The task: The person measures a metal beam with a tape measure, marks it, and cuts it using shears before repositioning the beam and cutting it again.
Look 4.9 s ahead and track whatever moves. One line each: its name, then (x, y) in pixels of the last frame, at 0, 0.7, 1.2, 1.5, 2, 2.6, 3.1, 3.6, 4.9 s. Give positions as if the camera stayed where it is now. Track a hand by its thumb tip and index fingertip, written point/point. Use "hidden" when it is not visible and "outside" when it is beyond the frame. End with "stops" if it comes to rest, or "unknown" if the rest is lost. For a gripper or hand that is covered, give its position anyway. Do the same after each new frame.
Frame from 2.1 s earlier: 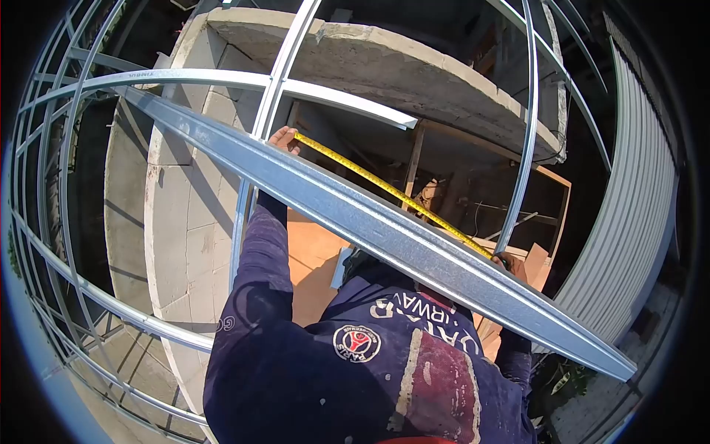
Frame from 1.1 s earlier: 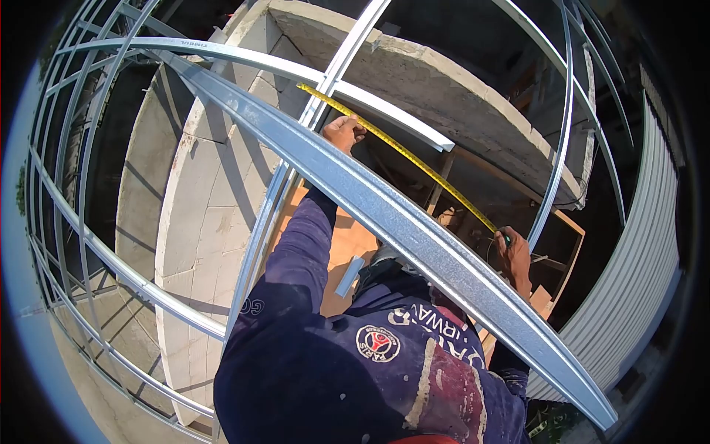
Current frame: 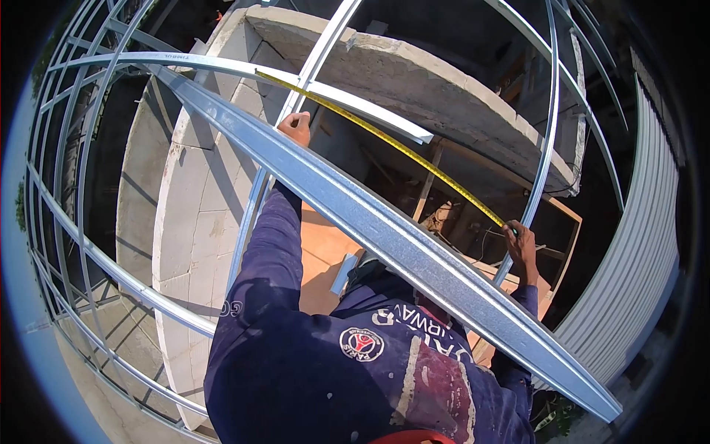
pink and teal tape measure: (511, 231) (492, 258) (468, 257) (467, 238) (458, 193) (454, 176) (339, 102) (328, 110) (272, 92)
left hand: (306, 112)/(306, 118) (357, 178)/(352, 174) (406, 249)/(406, 236) (399, 292)/(405, 280) (451, 199)/(473, 176) (459, 190)/(464, 177) (330, 115)/(333, 104) (324, 121)/(329, 113) (247, 97)/(247, 87)
right hand: (505, 225)/(507, 226) (489, 252)/(484, 259) (481, 247)/(479, 243) (477, 232)/(478, 228) (476, 192)/(475, 187) (459, 175)/(452, 175) (480, 179)/(478, 179) (472, 176)/(472, 176) (486, 179)/(481, 179)

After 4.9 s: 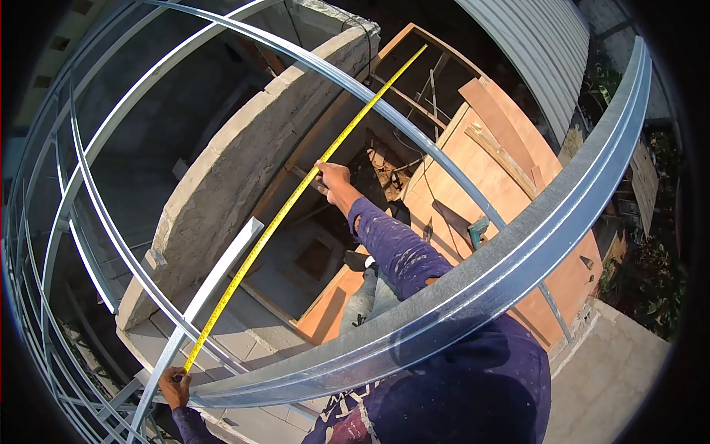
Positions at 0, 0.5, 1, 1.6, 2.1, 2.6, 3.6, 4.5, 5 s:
pink and teal tape measure: (180, 379) (206, 316) (204, 318) (186, 335) (200, 317) (215, 294) (176, 358) (188, 339) (183, 333)
left hand: (187, 376)/(179, 373) (217, 318)/(209, 314) (212, 319)/(204, 316) (196, 334)/(188, 333) (209, 317)/(202, 314) (225, 296)/(218, 291) (183, 357)/(176, 353) (195, 339)/(190, 336) (195, 333)/(189, 329)
right hand: (317, 161)/(316, 167) (277, 217)/(280, 227) (297, 189)/(297, 197) (305, 187)/(304, 192) (331, 224)/(329, 226) (260, 240)/(262, 248) (274, 205)/(276, 212) (257, 237)/(260, 244) (253, 236)/(254, 240)

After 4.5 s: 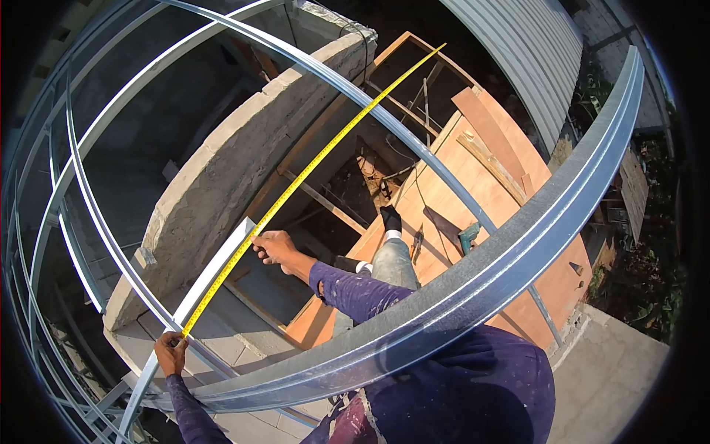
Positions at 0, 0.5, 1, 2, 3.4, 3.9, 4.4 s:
pink and teal tape measure: (177, 341) (172, 335) (164, 350) (162, 346) (159, 351) stops
left hand: (185, 342)/(179, 338) (184, 335)/(178, 331) (175, 348)/(169, 341) (172, 346)/(165, 339) (168, 351)/(161, 343) (167, 356)/(164, 350) (169, 354)/(164, 350)
right hand: (251, 238)/(254, 245) (246, 236)/(248, 241) (257, 221)/(259, 224) (292, 185)/(294, 187) (334, 150)/(336, 154) (333, 160)/(334, 167) (347, 194)/(346, 197)

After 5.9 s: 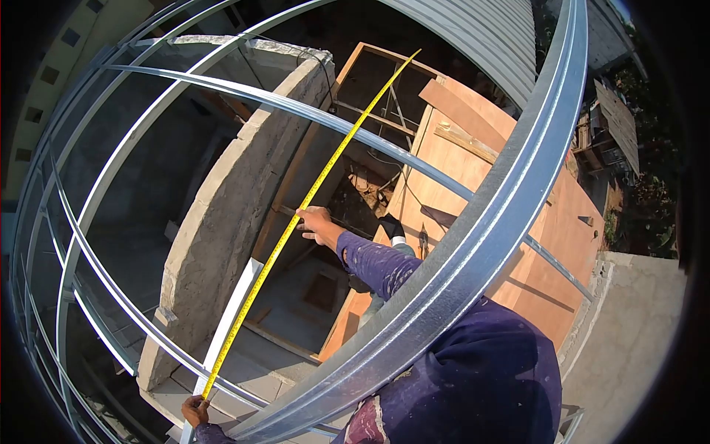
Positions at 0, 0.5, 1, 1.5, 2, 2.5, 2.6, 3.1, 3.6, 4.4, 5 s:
pink and teal tape measure: (201, 404) (197, 403) (201, 402) (202, 402) (204, 404) (209, 386) (220, 373) (239, 351) (242, 359) (236, 378) (226, 412)
left hand: (207, 402)/(200, 399) (209, 402)/(203, 397) (210, 400)/(202, 395) (210, 401)/(202, 395) (212, 401)/(204, 395) (218, 385)/(210, 378) (229, 372)/(220, 368) (255, 352)/(241, 343) (256, 358)/(241, 349) (252, 370)/(213, 362) (213, 411)/(180, 395)
right hand: (297, 211)/(299, 212) (299, 209)/(301, 211) (308, 200)/(309, 200) (306, 200)/(307, 201) (304, 204)/(303, 204) (303, 203)/(300, 206) (302, 209)/(300, 210) (347, 164)/(342, 166) (374, 142)/(363, 148) (352, 272)/(340, 253) (307, 251)/(289, 239)

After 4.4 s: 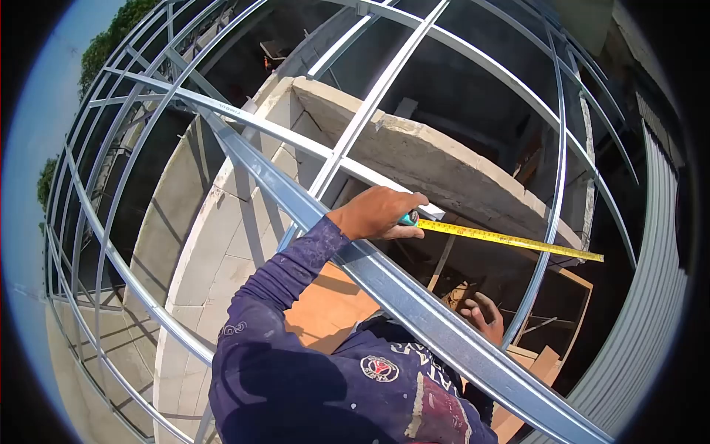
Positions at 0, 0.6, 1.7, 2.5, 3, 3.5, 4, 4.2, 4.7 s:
pink and teal tape measure: (408, 219) (406, 217) (436, 235) (397, 216) (274, 227) (282, 218) hidden hidden hidden
long galvanized metal beam: (405, 300) (405, 300) (405, 300) (405, 300) (405, 300) (465, 350) (371, 274) (344, 248) (337, 238)
left hand: (418, 235)/(424, 202) (415, 208)/(417, 175) (446, 224)/(445, 213) (423, 224)/(413, 184) (273, 207)/(275, 210) (272, 186)/(283, 190) (286, 199)/(297, 203) (288, 199)/(298, 202) (293, 204)/(300, 210)
right hand: (474, 307)/(475, 296) (499, 279)/(495, 262) (482, 263)/(473, 239) (451, 319)/(452, 296) (472, 412)/(473, 387) (378, 276)/(389, 250) (414, 331)/(429, 285) (410, 336)/(429, 283) (412, 340)/(436, 289)

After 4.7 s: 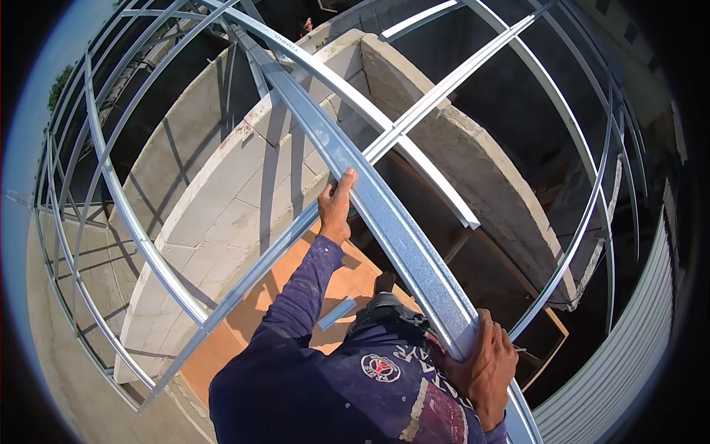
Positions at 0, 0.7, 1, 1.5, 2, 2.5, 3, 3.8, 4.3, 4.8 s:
pink and teal tape measure: hidden (344, 215) (373, 250) (407, 302) (347, 220) (374, 252) (404, 304) (334, 226) (380, 280) (428, 321)
long galvanized metal beam: (394, 228) (385, 228) (382, 215) (373, 197) (379, 210) (390, 228) (392, 228) (445, 357) (380, 221) (386, 224)
left hand: (348, 171)/(346, 178) (348, 174)/(350, 184) (380, 213)/(385, 220) (420, 276)/(423, 275) (349, 186)/(353, 197) (382, 217)/(390, 229) (412, 276)/(413, 269) (348, 198)/(359, 208) (400, 258)/(398, 271) (453, 304)/(443, 316)
right hand: (447, 355)/(485, 314) (497, 426)/(530, 397) (498, 423)/(539, 389) (437, 337)/(462, 284) (480, 407)/(520, 367) (472, 399)/(510, 355) (472, 388)/(498, 352) (484, 427)/(507, 409) (464, 387)/(486, 362) (492, 383)/(506, 364)

